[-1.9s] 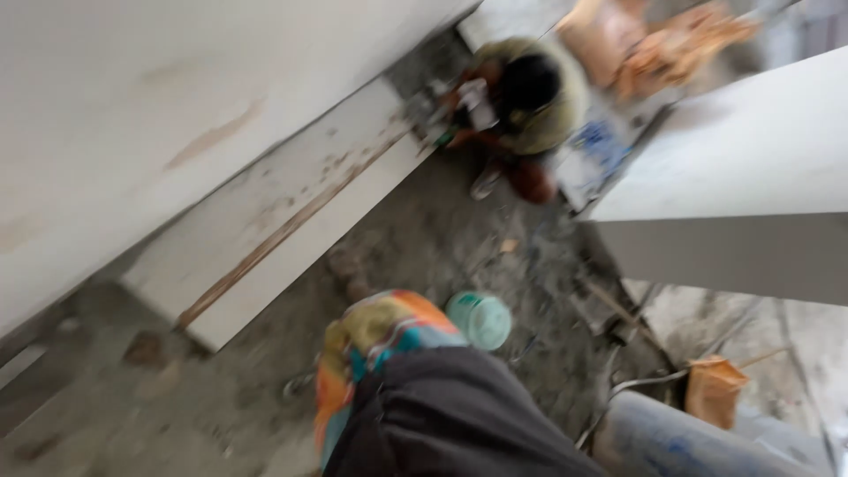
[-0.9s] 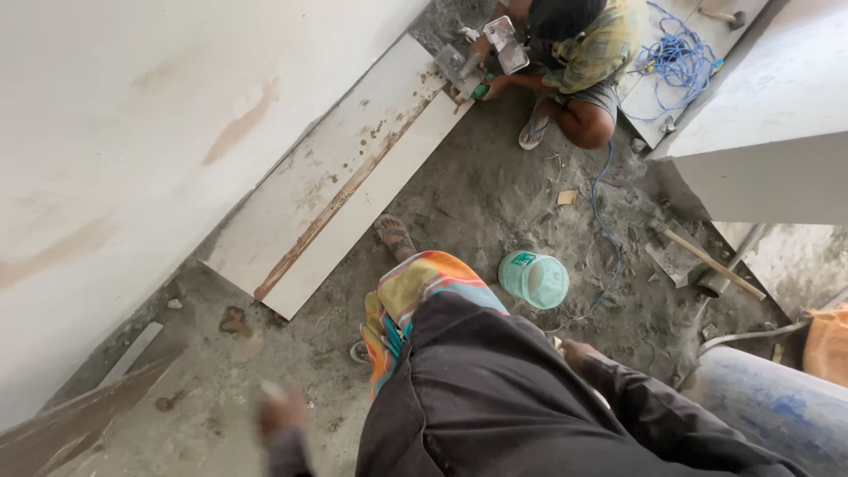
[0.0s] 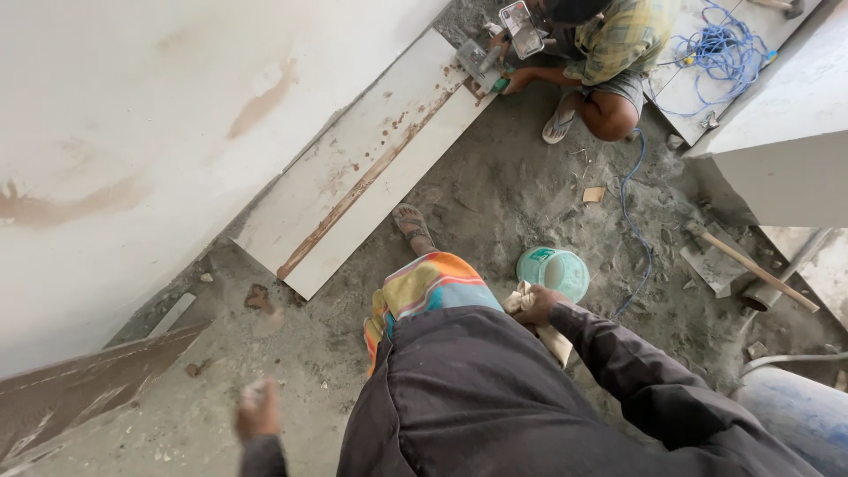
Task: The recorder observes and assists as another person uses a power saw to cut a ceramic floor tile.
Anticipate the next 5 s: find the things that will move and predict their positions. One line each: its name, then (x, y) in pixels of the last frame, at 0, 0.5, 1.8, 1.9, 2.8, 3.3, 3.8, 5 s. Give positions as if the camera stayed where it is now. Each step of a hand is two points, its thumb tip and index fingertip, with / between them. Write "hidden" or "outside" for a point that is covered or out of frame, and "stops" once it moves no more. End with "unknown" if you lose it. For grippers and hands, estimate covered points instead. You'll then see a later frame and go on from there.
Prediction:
left hand: (272, 380)/(268, 386) (337, 414)/(336, 412) (316, 413)/(309, 422) (326, 412)/(318, 422) (335, 411)/(330, 417) stops

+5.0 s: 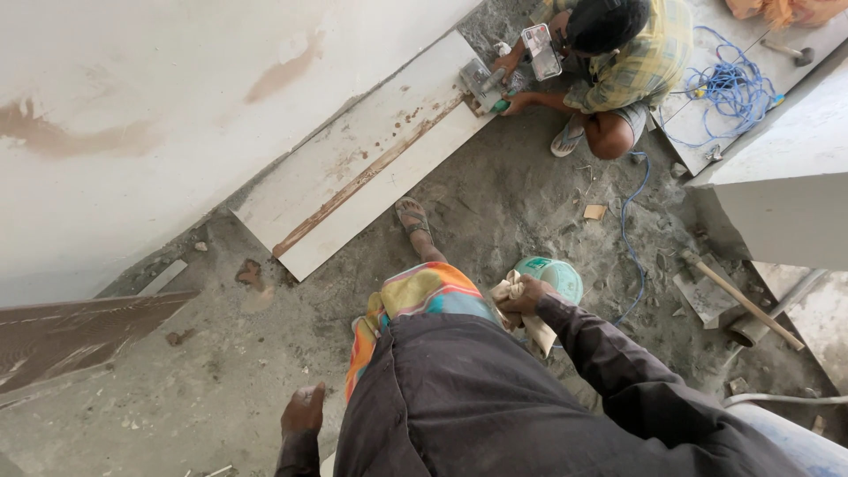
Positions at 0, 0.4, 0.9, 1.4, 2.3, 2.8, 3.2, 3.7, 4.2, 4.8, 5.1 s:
right hand: (499, 308)/(517, 285) (497, 309)/(516, 285) (499, 305)/(518, 282) (499, 309)/(518, 284) (494, 302)/(516, 277) (496, 297)/(514, 278) (495, 300)/(514, 278) (492, 300)/(504, 283) (491, 299)/(505, 285) (490, 298)/(504, 286) (485, 296)/(499, 290)

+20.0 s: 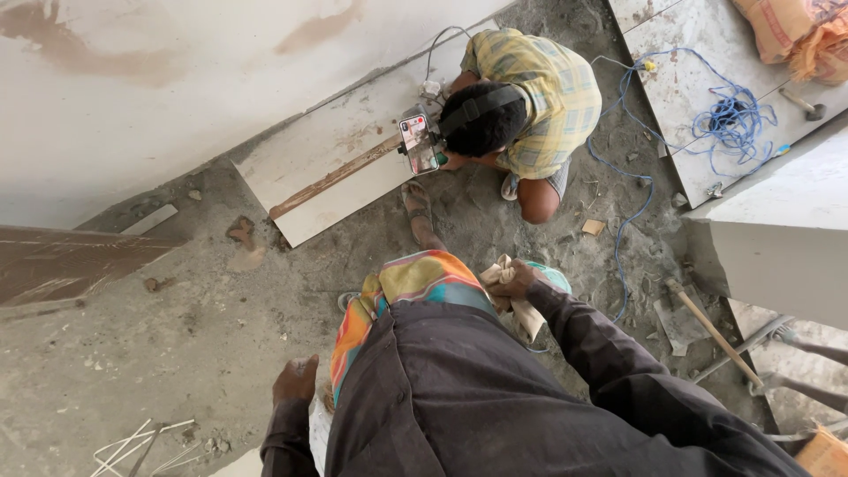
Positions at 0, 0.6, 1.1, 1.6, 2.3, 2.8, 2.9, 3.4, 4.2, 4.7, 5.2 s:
beige cloth rag: (511, 294) (512, 295) (511, 295) (516, 293) (522, 284) (530, 283) (530, 284) (522, 283) (519, 270) (521, 262) (527, 258)
left hand: (317, 356)/(308, 364) (318, 357)/(309, 365) (318, 358)/(310, 366) (321, 363)/(314, 371) (318, 369)/(313, 376) (324, 363)/(321, 370) (324, 363)/(321, 370) (320, 363)/(317, 371) (322, 369)/(321, 377) stops
right hand: (488, 291)/(505, 275) (488, 293)/(503, 285) (489, 293)/(502, 273) (495, 292)/(508, 270) (500, 289)/(515, 264) (505, 293)/(521, 263) (506, 293)/(519, 264) (503, 295)/(509, 278) (507, 286)/(515, 269) (514, 278)/(525, 255) (526, 273)/(533, 251)

